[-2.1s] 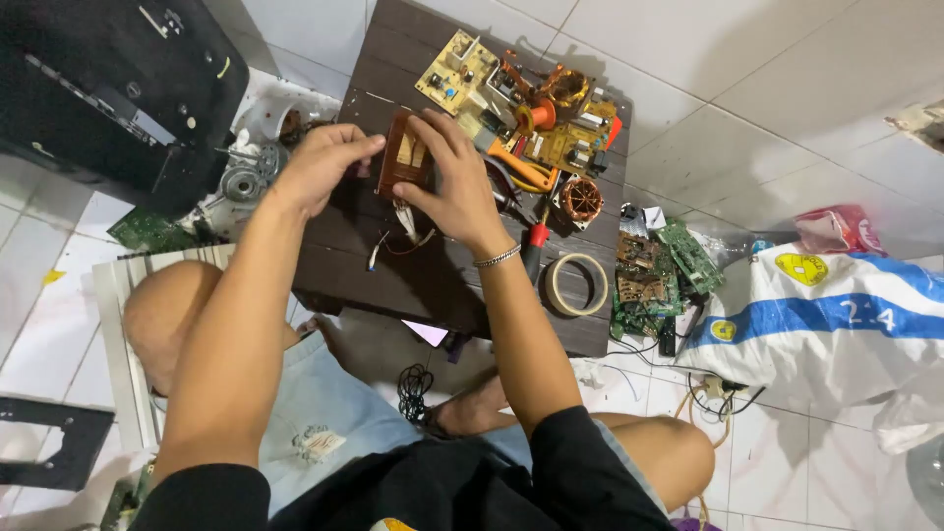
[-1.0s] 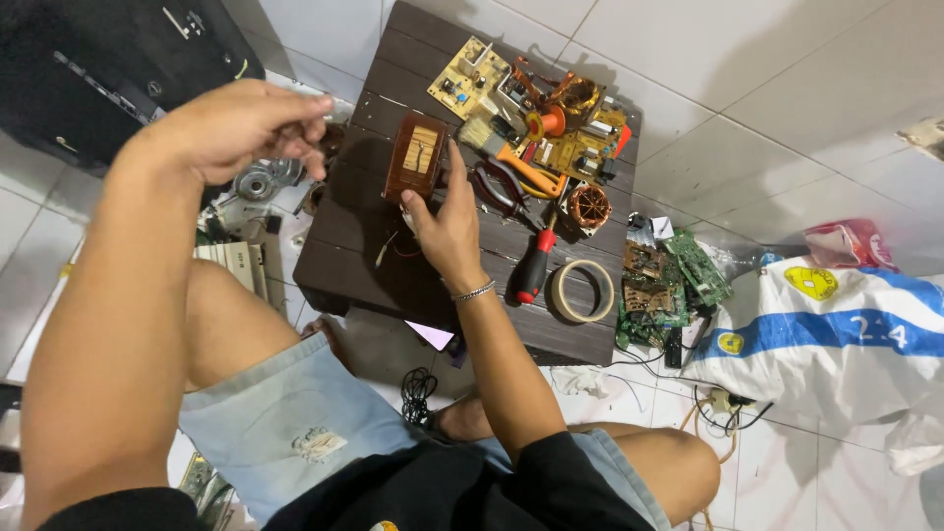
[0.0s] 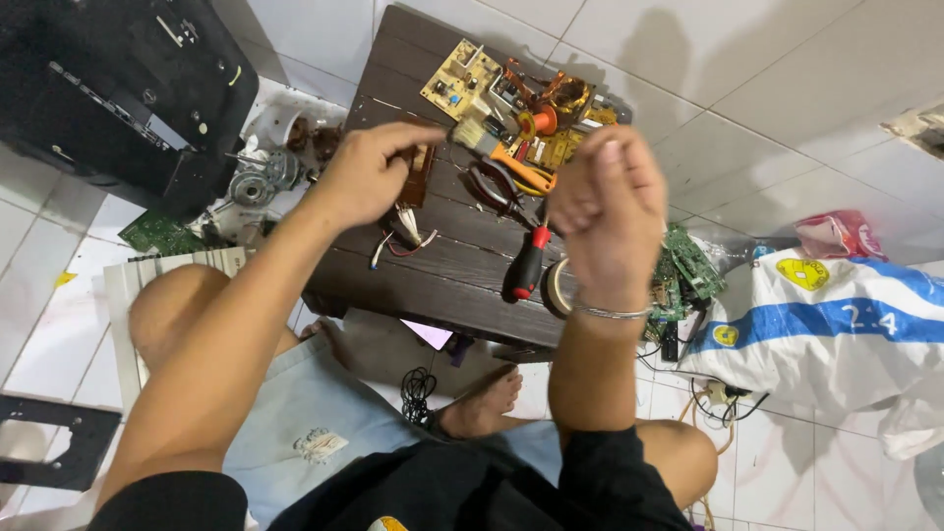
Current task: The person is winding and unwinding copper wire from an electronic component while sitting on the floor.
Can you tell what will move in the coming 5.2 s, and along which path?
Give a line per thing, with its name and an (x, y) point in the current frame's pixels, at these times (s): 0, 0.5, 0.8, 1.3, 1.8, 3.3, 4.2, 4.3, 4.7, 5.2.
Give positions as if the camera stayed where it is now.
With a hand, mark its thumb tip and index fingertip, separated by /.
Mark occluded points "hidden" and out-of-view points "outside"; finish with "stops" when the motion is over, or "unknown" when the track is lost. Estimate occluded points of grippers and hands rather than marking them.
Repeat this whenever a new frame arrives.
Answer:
copper-wound toroidal transformer: (413, 165) (405, 154) (399, 151) (407, 156) (408, 156) (411, 159) stops
left hand: (399, 166)/(446, 135) (402, 171)/(431, 160) (412, 175)/(428, 163) (433, 166)/(435, 158) (432, 168)/(440, 162) (419, 158)/(387, 131) (417, 160)/(390, 132) (419, 162)/(391, 134) stops

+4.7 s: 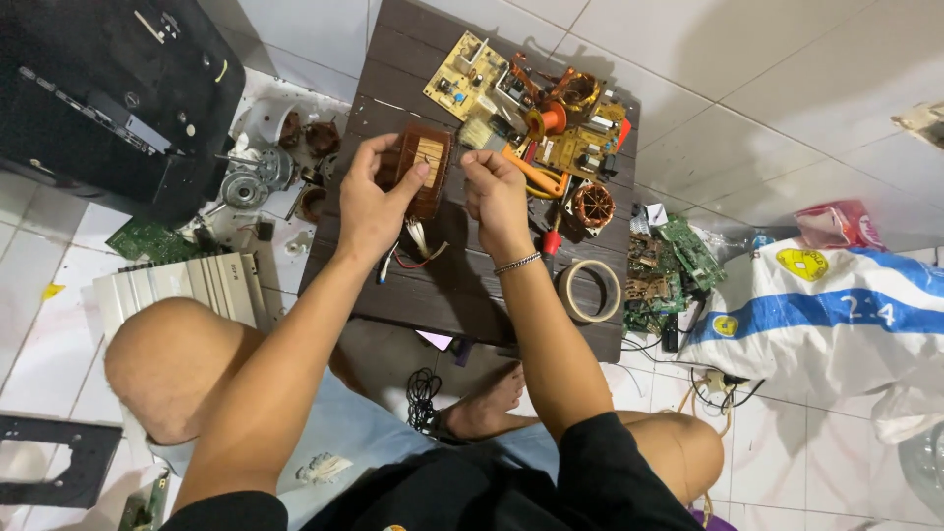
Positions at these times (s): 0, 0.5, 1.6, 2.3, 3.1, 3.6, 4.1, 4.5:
left hand: (432, 170)/(403, 141) (428, 173)/(404, 142) (407, 171)/(412, 161) (400, 164)/(413, 165) (423, 157)/(444, 132) (552, 309)/(541, 233) (420, 383)/(425, 378) (281, 326)/(181, 325)
right hand: (467, 158)/(466, 162) (436, 75)/(440, 77) (438, 175)/(437, 177) (433, 170)/(435, 179) (432, 144)/(455, 107) (473, 120)/(428, 159) (474, 131)/(459, 133) (465, 137)/(460, 141)

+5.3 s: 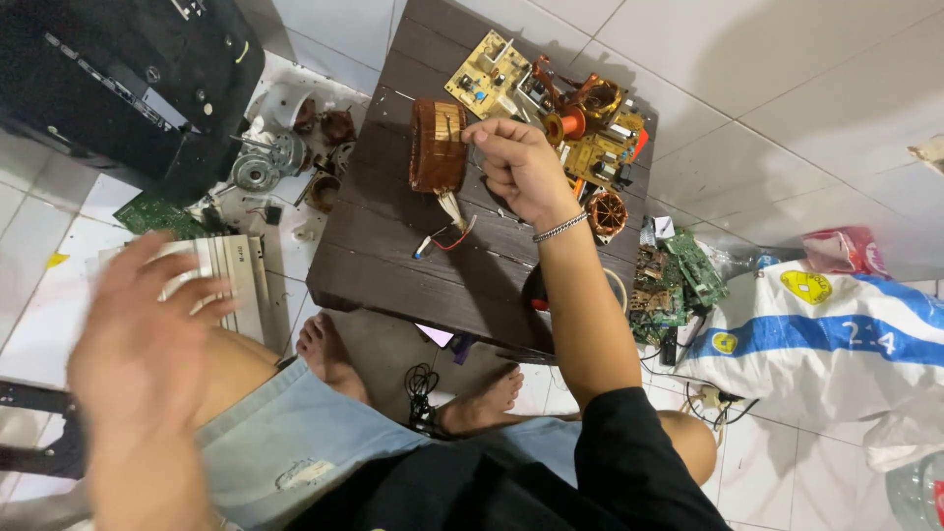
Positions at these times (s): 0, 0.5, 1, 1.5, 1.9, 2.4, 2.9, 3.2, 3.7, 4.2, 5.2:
copper-wound toroidal transformer: (437, 146) (444, 155) (446, 152) (447, 155) (447, 156) (449, 161) (448, 161) (449, 162) (448, 160) (447, 162) (441, 167)
left hand: (124, 291)/(153, 235) (455, 179)/(437, 172) (454, 179)/(433, 169) (457, 184)/(432, 171) (458, 184)/(433, 175) (451, 191)/(431, 177) (452, 192)/(429, 178) (458, 190)/(434, 182) (457, 190)/(432, 182) (457, 194)/(432, 180) (422, 173)/(425, 159)
right hand: (476, 136)/(469, 132) (427, 98)/(416, 102) (477, 108)/(470, 109) (487, 140)/(482, 139) (490, 146)/(484, 144) (473, 119)/(467, 123) (471, 113)/(463, 115) (490, 134)/(484, 136) (486, 147)/(486, 150) (475, 162)/(477, 164) (447, 164)/(449, 165)

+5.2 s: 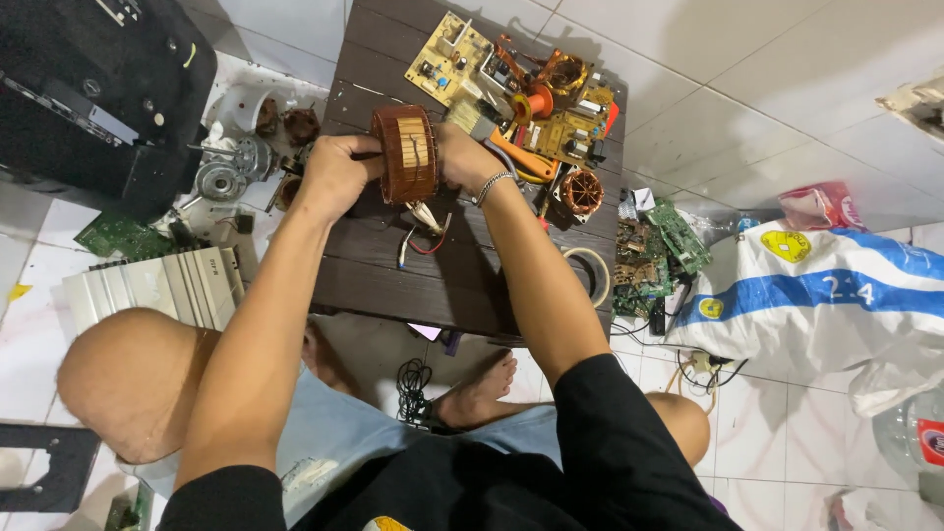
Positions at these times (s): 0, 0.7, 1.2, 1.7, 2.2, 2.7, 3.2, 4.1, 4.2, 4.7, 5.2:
copper-wound toroidal transformer: (404, 153) (405, 155) (399, 145) (403, 138) (395, 137) (395, 137) (402, 136) (394, 132) (398, 130) (364, 151) (390, 146)
left hand: (385, 162)/(387, 146) (384, 161)/(388, 150) (360, 156)/(374, 148) (339, 118)/(353, 126) (542, 379)/(553, 333) (349, 303)/(320, 312) (410, 161)/(373, 119) (395, 154)/(375, 138) (389, 146)/(379, 135) (333, 166)/(335, 150) (365, 155)/(373, 146)
right hand: (411, 150)/(414, 151) (415, 150)/(416, 142) (410, 159)/(436, 115) (407, 142)/(437, 99) (451, 87)/(419, 87) (459, 121)/(454, 128) (419, 144)/(404, 138) (423, 138)/(421, 139) (422, 133)/(419, 136) (395, 157)/(386, 151) (412, 150)/(407, 153)

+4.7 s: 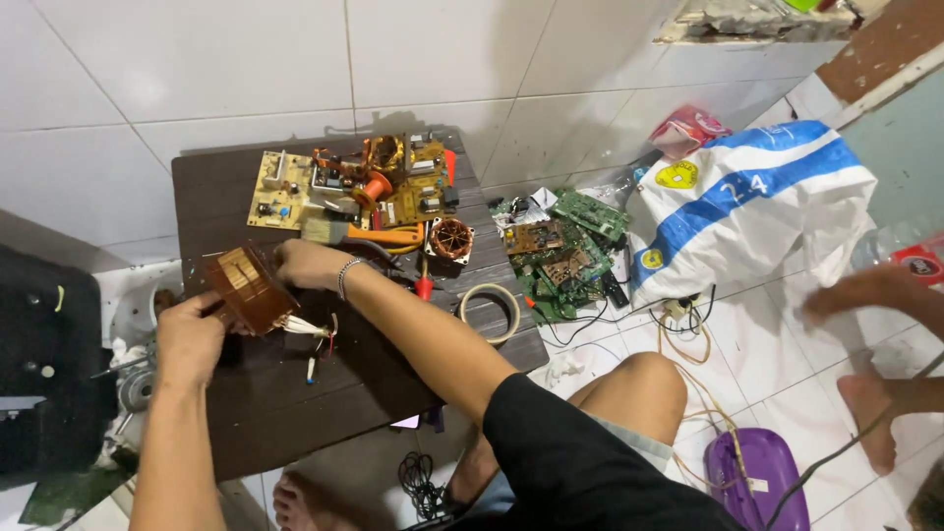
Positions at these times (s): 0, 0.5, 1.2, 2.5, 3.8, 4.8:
copper-wound toroidal transformer: (248, 289) (270, 274) (251, 267) (259, 264) (267, 263) (254, 270)
left hand: (232, 312)/(230, 297) (255, 291)/(258, 280) (152, 286)/(163, 313) (253, 286)/(231, 279) (246, 274)/(254, 279) (210, 305)/(223, 330)
right hand: (282, 280)/(276, 278) (301, 266)/(299, 270) (264, 262)/(278, 232) (286, 251)/(285, 252) (291, 260)/(304, 265) (273, 284)/(280, 275)

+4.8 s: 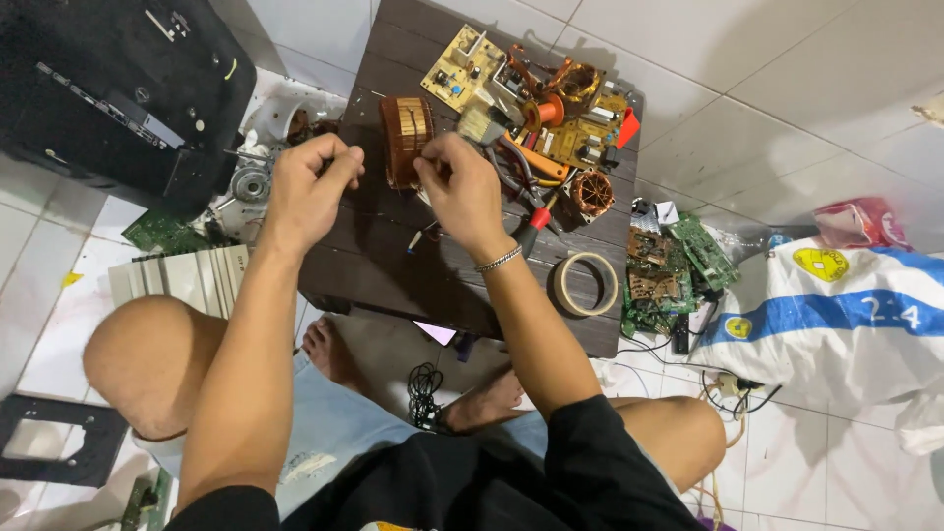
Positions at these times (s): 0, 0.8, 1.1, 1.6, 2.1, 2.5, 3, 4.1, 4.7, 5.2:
left hand: (353, 156)/(354, 184) (461, 419)/(434, 376) (395, 176)/(359, 123) (406, 173)/(373, 124) (406, 176)/(375, 127) (405, 172)/(372, 128) (361, 142)/(380, 136) (383, 153)/(385, 143) (366, 151)/(369, 164) (359, 164)/(368, 176)
right hand: (417, 162)/(427, 156) (413, 151)/(398, 159) (390, 157)/(376, 152) (429, 162)/(416, 163) (441, 169)/(429, 171) (447, 143)/(440, 149) (427, 139)/(428, 144) (413, 148)/(422, 158) (459, 104)/(466, 91) (397, 164)/(382, 156)

